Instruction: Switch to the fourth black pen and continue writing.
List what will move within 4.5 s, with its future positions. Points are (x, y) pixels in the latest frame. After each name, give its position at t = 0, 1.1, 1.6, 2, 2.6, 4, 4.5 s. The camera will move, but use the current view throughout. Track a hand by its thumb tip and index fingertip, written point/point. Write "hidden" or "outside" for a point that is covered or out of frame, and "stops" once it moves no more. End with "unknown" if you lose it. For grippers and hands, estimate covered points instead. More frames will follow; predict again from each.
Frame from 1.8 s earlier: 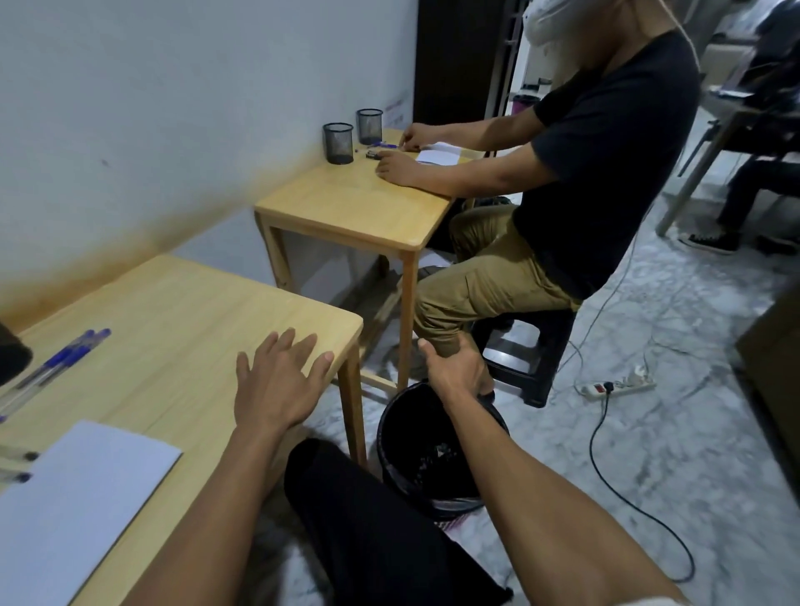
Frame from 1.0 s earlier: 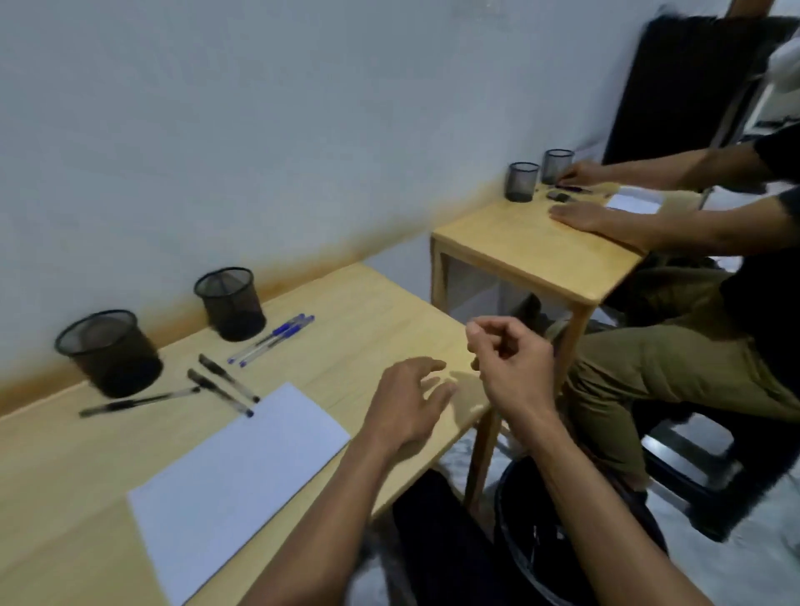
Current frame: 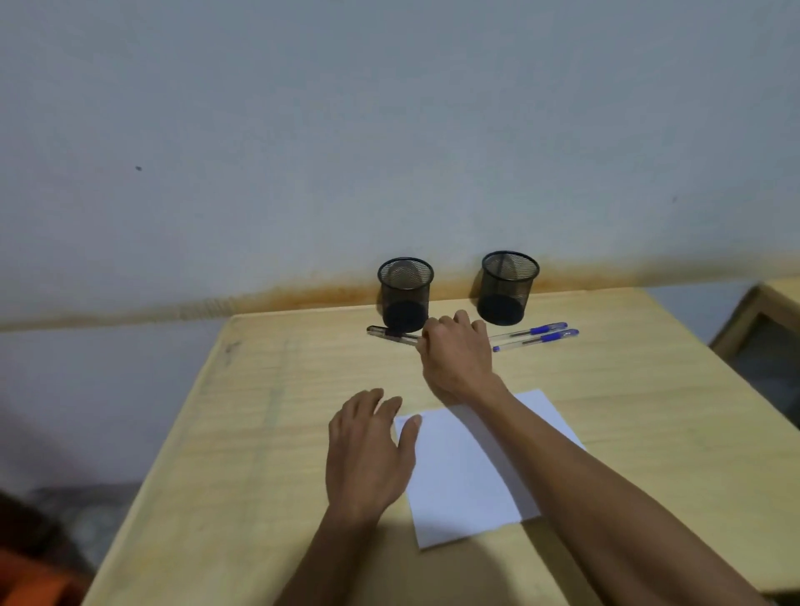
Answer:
black pen: (402, 336) (589, 314) (541, 387) (523, 393) (491, 394) stops
black pen cap: hidden (335, 388) (379, 375) stops
left hand: (412, 415)/(398, 397) (342, 392)/(342, 383) (372, 372)/(371, 372) (402, 419)/(395, 396) (417, 451)/(403, 416) stops
right hand: (427, 336)/(428, 334) (580, 300)/(576, 311) (494, 395)/(496, 388) (470, 411)/(477, 401) (445, 416)/(455, 412) stops

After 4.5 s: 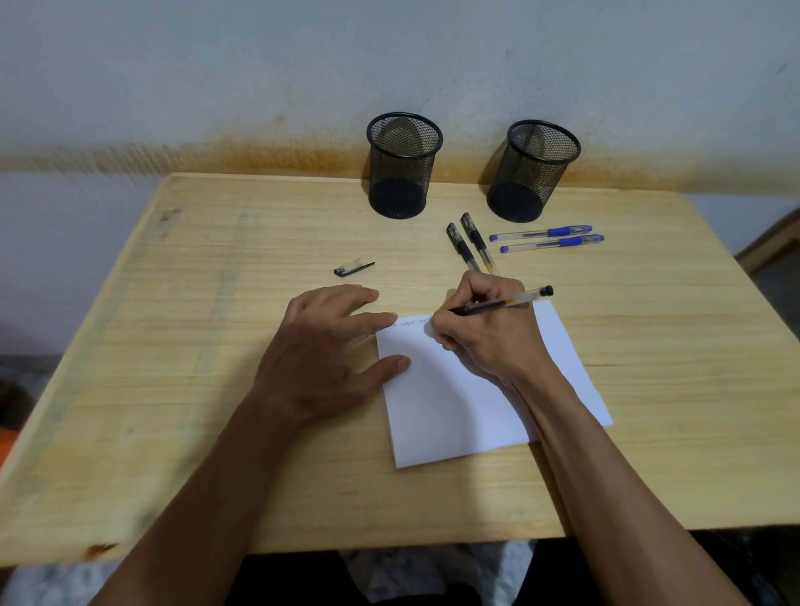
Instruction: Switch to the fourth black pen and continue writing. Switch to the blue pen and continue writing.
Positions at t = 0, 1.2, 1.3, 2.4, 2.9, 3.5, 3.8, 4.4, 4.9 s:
black pen: (496, 304) (575, 300) (570, 307) (539, 286) (496, 275) (445, 244) (445, 259) (458, 264) (458, 264)
blue pen: (552, 244) (552, 244) (552, 244) (552, 244) (552, 244) (552, 244) (552, 244) (549, 245) (572, 233)
black pen cap: (354, 267) (354, 267) (354, 267) (443, 296) (422, 276) hidden hidden hidden hidden
left hand: (402, 362)/(389, 319) (401, 340)/(388, 301) (373, 299)/(360, 272) (443, 299)/(457, 290) (424, 278)/(434, 267) (400, 334)/(373, 285) (399, 348)/(373, 293) (398, 351)/(374, 300) (412, 342)/(381, 296)
right hand: (436, 325)/(453, 322) (505, 299)/(518, 286) (508, 306)/(516, 293) (511, 281)/(515, 292) (528, 273)/(539, 249) (471, 256)/(473, 271) (460, 263)/(465, 277) (577, 249)/(565, 244) (580, 246)/(573, 237)

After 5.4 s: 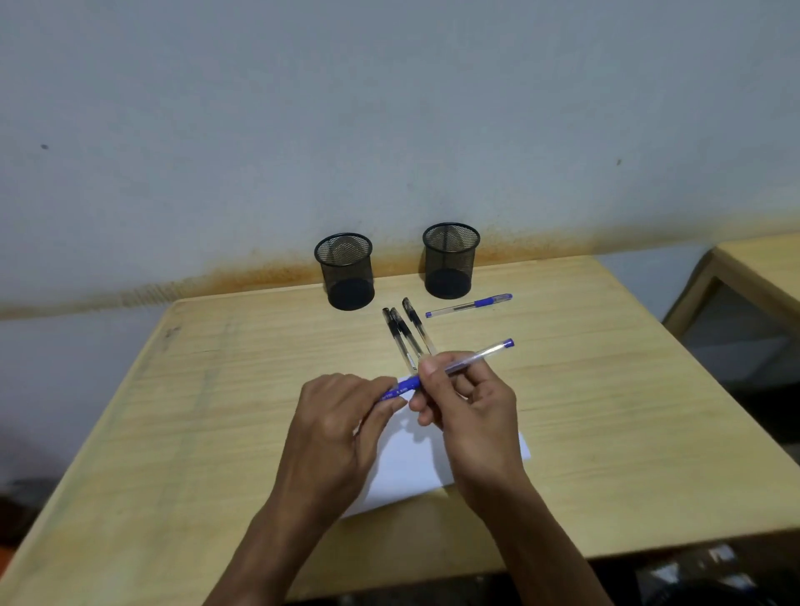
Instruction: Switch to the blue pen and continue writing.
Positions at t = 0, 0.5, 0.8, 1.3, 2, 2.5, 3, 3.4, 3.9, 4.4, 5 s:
blue pen: (450, 369) (571, 292) (472, 341) (400, 341) (376, 365) (377, 372) (381, 372) (385, 373) (386, 372) (396, 365) (480, 374)
blue pen cap: (390, 394) (296, 379) (331, 345) (334, 356) stops
left hand: (387, 397)/(388, 382) (298, 385)/(306, 390) (331, 350)/(328, 353) (360, 392)/(354, 372) (367, 429)/(359, 404) (364, 426)/(358, 400) (365, 426)/(358, 400) (365, 427)/(358, 400) (365, 427)/(358, 400) (367, 428)/(358, 400) (360, 402)/(353, 386)
right hand: (424, 362)/(421, 370) (562, 277)/(567, 285) (475, 338)/(477, 345) (397, 353)/(399, 348) (394, 394)/(398, 390) (394, 396)/(405, 399) (398, 397)/(411, 397) (401, 396)/(414, 396) (400, 394)/(415, 396) (409, 388)/(424, 390) (441, 386)/(454, 390)

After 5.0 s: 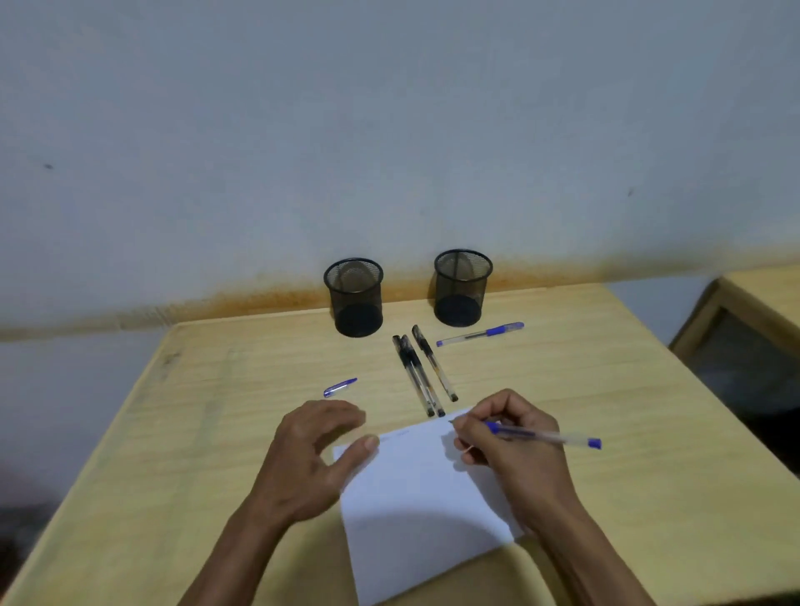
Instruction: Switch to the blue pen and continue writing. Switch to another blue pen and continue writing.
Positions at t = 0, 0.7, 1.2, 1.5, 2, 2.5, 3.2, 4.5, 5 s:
blue pen: (530, 434) (525, 424) (508, 410) (476, 395) (433, 401) (524, 368) hidden (520, 386) (520, 386)
blue pen: (480, 335) (480, 335) (480, 335) (480, 335) (480, 335) (480, 335) (469, 337) (465, 421) (460, 406)
blue pen cap: (340, 387) (404, 389) (409, 401) (398, 403) (380, 397) hidden hidden hidden hidden
blue pen cap: hidden hidden hidden hidden hidden hidden hidden (399, 415) (398, 435)
left hand: (374, 440)/(366, 421) (389, 399)/(402, 396) (389, 410)/(403, 400) (385, 403)/(400, 400) (372, 395)/(382, 407) (384, 434)/(357, 400) (380, 446)/(358, 400) (402, 430)/(396, 382) (398, 439)/(400, 434)
right hand: (461, 425)/(475, 429) (466, 418)/(475, 405) (446, 405)/(452, 405) (421, 396)/(426, 399) (440, 407)/(442, 386) (535, 373)/(529, 384) (478, 338)/(470, 335) (479, 416)/(477, 425) (430, 408)/(428, 413)

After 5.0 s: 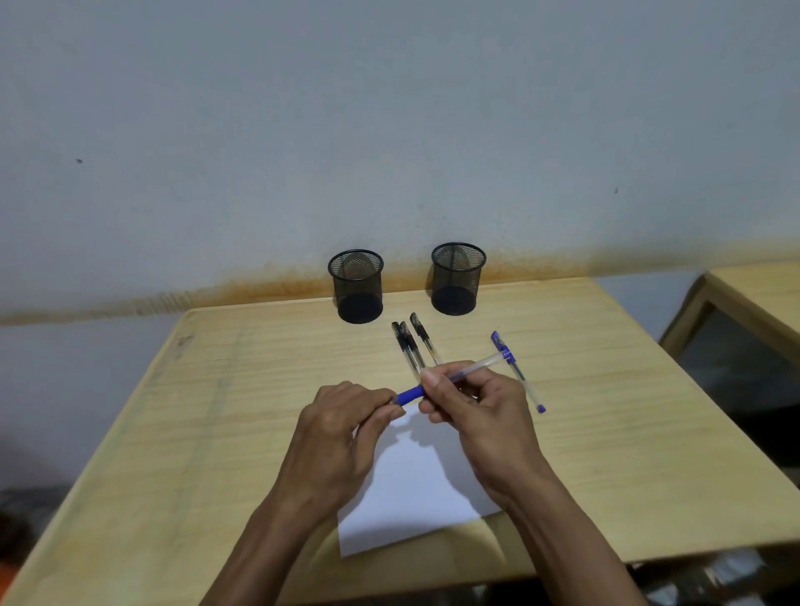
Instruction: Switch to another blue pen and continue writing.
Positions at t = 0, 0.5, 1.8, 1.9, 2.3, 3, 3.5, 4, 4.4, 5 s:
blue pen: (450, 377) (513, 365) (447, 388) (443, 400) (442, 402) (443, 400) (443, 401) (443, 399) (445, 399) (486, 383)
blue pen cap: (394, 401) (335, 390) (354, 377) stops
left hand: (393, 403)/(396, 401) (330, 398)/(334, 390) (388, 441)/(380, 422) (389, 440)/(381, 421) stops
right hand: (422, 375)/(421, 381) (498, 356)/(491, 363) (415, 406)/(422, 403) (415, 415)/(423, 413) (415, 416)/(427, 417) (415, 416)/(430, 418) (415, 418)/(430, 419) (420, 417)/(433, 418) (419, 416)/(434, 418) (437, 386)/(453, 384)

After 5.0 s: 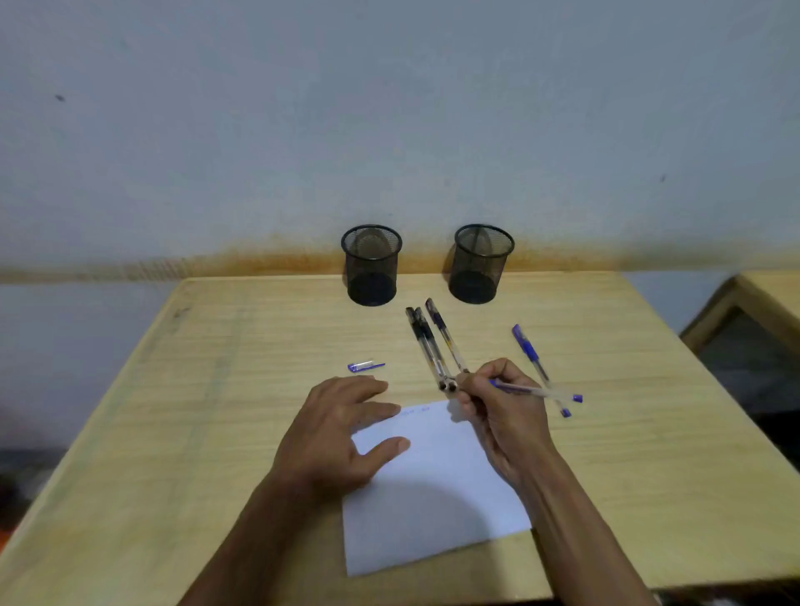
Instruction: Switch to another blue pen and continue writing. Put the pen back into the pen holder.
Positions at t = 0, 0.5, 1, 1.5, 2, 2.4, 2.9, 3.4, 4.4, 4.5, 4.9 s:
black pen: (425, 349) (425, 349) (425, 349) (425, 349) (425, 349) (425, 349) (425, 349) (425, 349) (408, 338) (403, 338) (384, 257)
pair of black pens: (440, 342) (440, 342) (440, 342) (440, 342) (440, 342) (440, 342) (440, 342) (440, 342) (423, 333) (419, 332) (387, 244)
blue pen: (541, 370) (541, 370) (541, 370) (541, 370) (541, 370) (541, 370) (541, 370) (541, 370) (505, 336) (515, 329) (545, 257)
blue pen: (525, 389) (556, 415) (506, 382) (489, 384) (484, 390) (478, 393) (534, 347) (517, 358) (502, 346) (509, 339) (529, 258)
blue pen cap: (366, 366) (367, 365) (393, 370) (412, 383) (407, 384) (418, 379) hidden hidden hidden hidden hidden
left hand: (403, 438)/(396, 409) (374, 370)/(363, 352) (379, 376)/(387, 385) (393, 387)/(408, 391) (405, 390)/(420, 387) (422, 374)/(423, 391) (405, 351)/(374, 326) (403, 366)/(380, 354) (440, 341)/(433, 324) (433, 344)/(425, 325) (397, 234)/(406, 226)
right hand: (459, 382)/(479, 382) (492, 400)/(503, 397) (461, 380)/(467, 370) (445, 385)/(449, 386) (442, 387)/(441, 385) (472, 396)/(471, 386) (545, 350)/(540, 368) (525, 353)/(540, 364) (524, 365)/(519, 346) (521, 358)/(518, 351) (526, 233)/(517, 235)

